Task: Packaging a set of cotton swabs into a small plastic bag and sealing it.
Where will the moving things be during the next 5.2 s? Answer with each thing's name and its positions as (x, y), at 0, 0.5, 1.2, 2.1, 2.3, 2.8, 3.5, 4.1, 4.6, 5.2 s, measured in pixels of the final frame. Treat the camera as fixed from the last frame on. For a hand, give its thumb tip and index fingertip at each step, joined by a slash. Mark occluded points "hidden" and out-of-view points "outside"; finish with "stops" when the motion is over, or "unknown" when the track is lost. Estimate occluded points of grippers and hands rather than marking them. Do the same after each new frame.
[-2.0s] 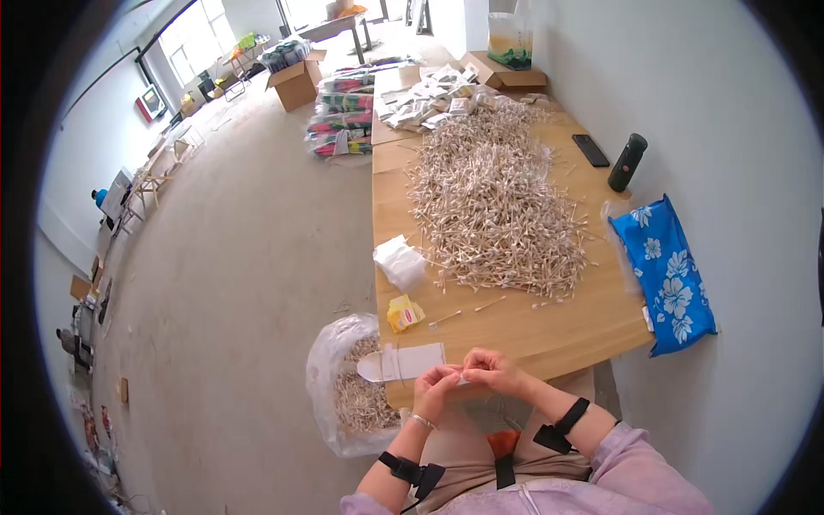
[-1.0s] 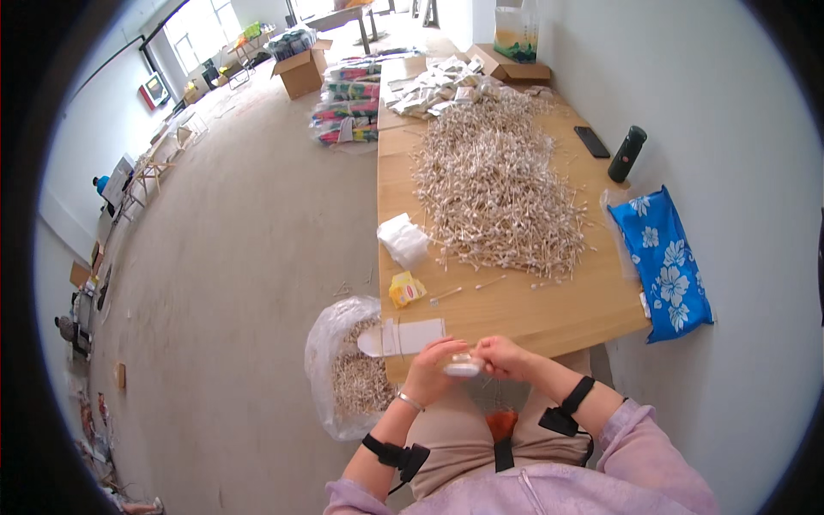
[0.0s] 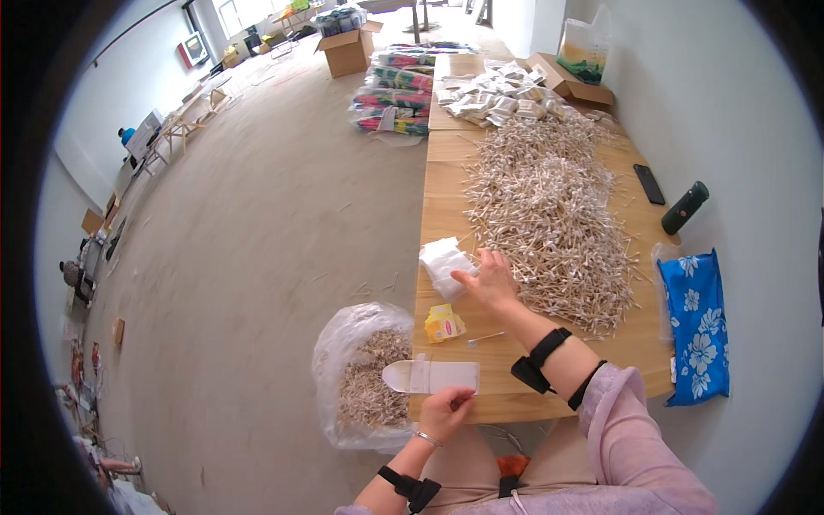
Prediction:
small clear plastic bag: hidden (474, 236) (399, 370) (389, 377) (388, 375) (386, 372) (369, 353) (368, 360) (375, 365) (381, 371)
left hand: (470, 400)/(470, 391) (475, 401)/(474, 392) (416, 377)/(406, 369) (391, 375)/(391, 372) (387, 373)/(386, 371) (391, 371)/(388, 369) (385, 369)/(379, 368) (385, 366)/(377, 369) (382, 374)/(381, 377) (406, 382)/(396, 382)
right hand: (455, 274)/(476, 259) (481, 254)/(485, 255) (410, 353)/(423, 366) (394, 369)/(401, 373) (396, 374)/(404, 375) (394, 368)/(397, 371) (396, 371)/(407, 372) (389, 352)/(390, 351) (393, 361)/(393, 359) (410, 356)/(410, 354)

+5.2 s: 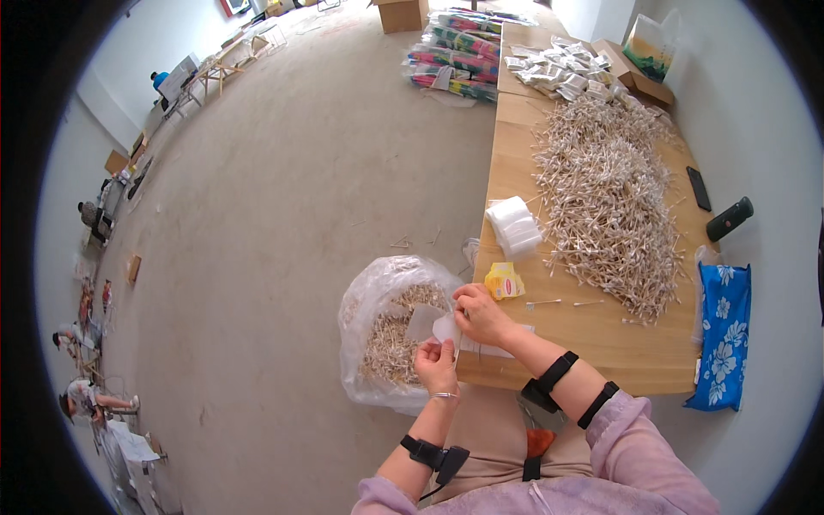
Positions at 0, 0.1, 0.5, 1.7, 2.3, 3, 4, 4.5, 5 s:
left hand: (449, 339)/(437, 338) (452, 340)/(439, 339) (446, 347)/(422, 342) (531, 334)/(534, 330) (538, 335)/(539, 331) (539, 335)/(539, 333) (544, 337)/(545, 336) (546, 346)/(548, 344) (532, 313)/(537, 305)
right hand: (458, 311)/(458, 309) (458, 313)/(458, 311) (476, 314)/(472, 307) (564, 244)/(560, 231) (566, 267)/(562, 246) (631, 276)/(639, 268) (593, 333)/(604, 313) (606, 310)/(610, 295) (579, 330)/(584, 318)

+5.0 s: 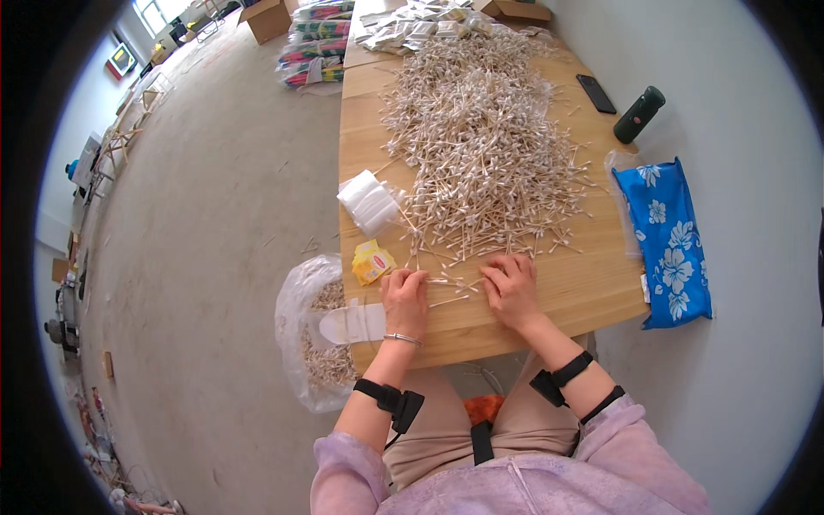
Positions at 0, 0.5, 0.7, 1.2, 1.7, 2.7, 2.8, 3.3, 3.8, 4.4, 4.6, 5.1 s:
small bunch of cotton swabs: (453, 288) (455, 293) (452, 296) (455, 294) (465, 294) (467, 296) (469, 294) (463, 303) stops
left hand: (423, 283)/(424, 273) (438, 287)/(432, 275) (451, 304)/(442, 276) (450, 303)/(438, 276) (444, 291)/(440, 279) (460, 315)/(453, 286) (459, 308)/(455, 284) (460, 312)/(462, 308) (457, 318)/(455, 301) (449, 287)/(446, 264) (448, 286)/(447, 273) (449, 293)/(448, 286)
right hand: (481, 285)/(482, 270) (477, 299)/(476, 292) (473, 302)/(473, 295) (476, 295)/(481, 295) (496, 318)/(491, 314) (501, 276)/(497, 270) (501, 275)/(498, 270) (463, 267)/(469, 259) (469, 287)/(464, 284) (519, 268)/(513, 258) (480, 268)/(470, 258) (498, 260)/(498, 256)

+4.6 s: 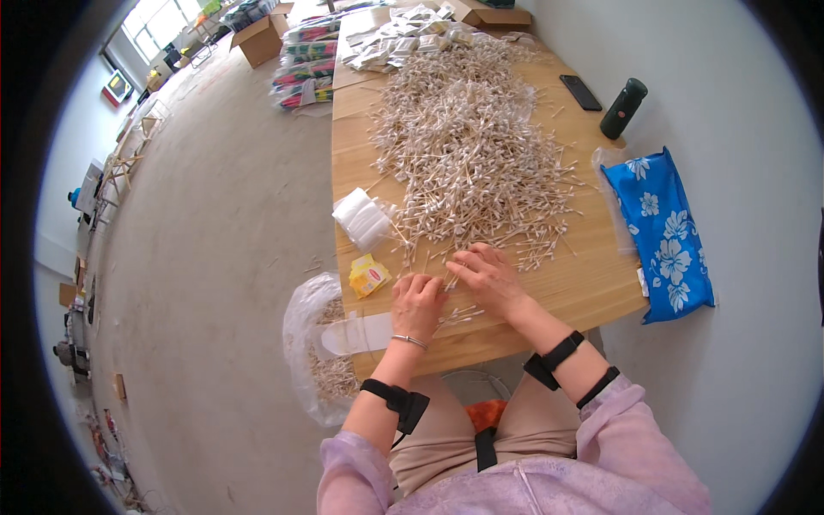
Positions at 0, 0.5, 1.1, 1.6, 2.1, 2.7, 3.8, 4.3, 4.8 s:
small bunch of cotton swabs: (460, 315) (458, 311) (463, 310) (460, 309) (457, 306) (447, 308) (435, 317) (435, 314) (441, 305)
left hand: (442, 296)/(440, 283) (442, 302)/(441, 296) (452, 319)/(446, 300) (450, 328)/(443, 299) (449, 324)/(439, 298) (441, 334)/(419, 300) (405, 318)/(391, 298) (408, 315)/(401, 299) (399, 308)/(394, 292)
right hand: (471, 276)/(460, 267) (489, 267)/(489, 263) (478, 265)/(478, 266) (483, 297)/(472, 284) (501, 280)/(497, 265) (476, 299)/(468, 283) (451, 318)/(449, 294) unknown

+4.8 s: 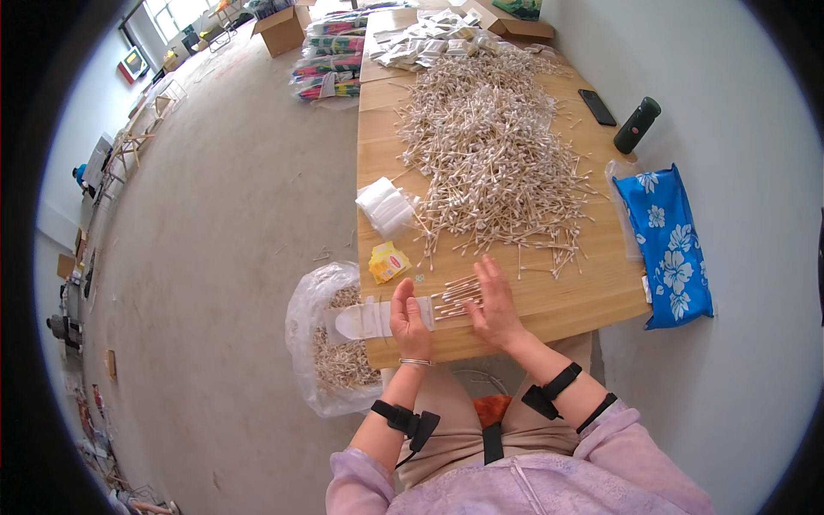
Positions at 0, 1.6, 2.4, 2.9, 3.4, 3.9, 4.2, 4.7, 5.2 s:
small bunch of cotton swabs: (456, 297) (441, 310) (452, 307) (446, 307) (450, 307) (443, 309) stops
right hand: (463, 307)/(473, 269) (452, 299)/(444, 282) (482, 298)/(486, 271) (512, 270)/(527, 254) (481, 272)/(483, 269) (457, 293)/(453, 283) (454, 293)/(451, 272) (440, 337)/(458, 287) (443, 342)/(456, 287)

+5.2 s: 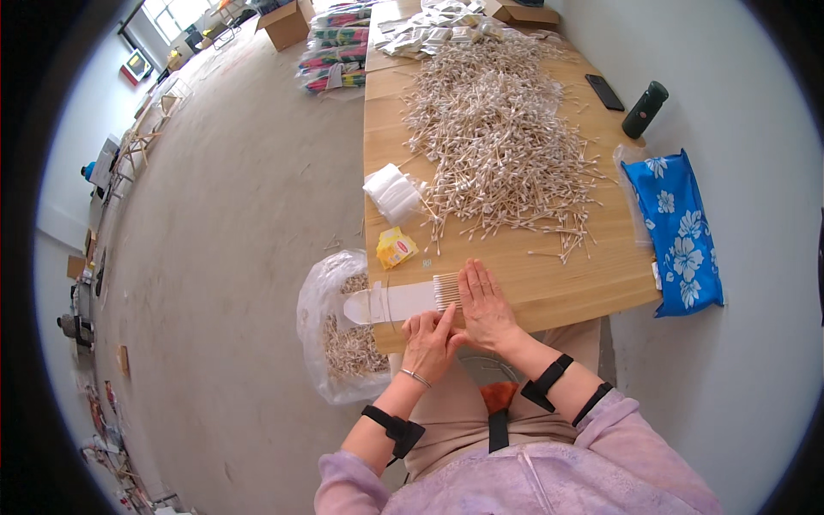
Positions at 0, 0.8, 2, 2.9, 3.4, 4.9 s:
small bunch of cotton swabs: (451, 291) (450, 290) (452, 291) (452, 291) (451, 292) (408, 303)
left hand: (463, 336)/(451, 307) (465, 334)/(449, 300) (464, 316)/(444, 285) (451, 313)/(442, 280) (442, 295)/(437, 278) (379, 288)/(390, 269)

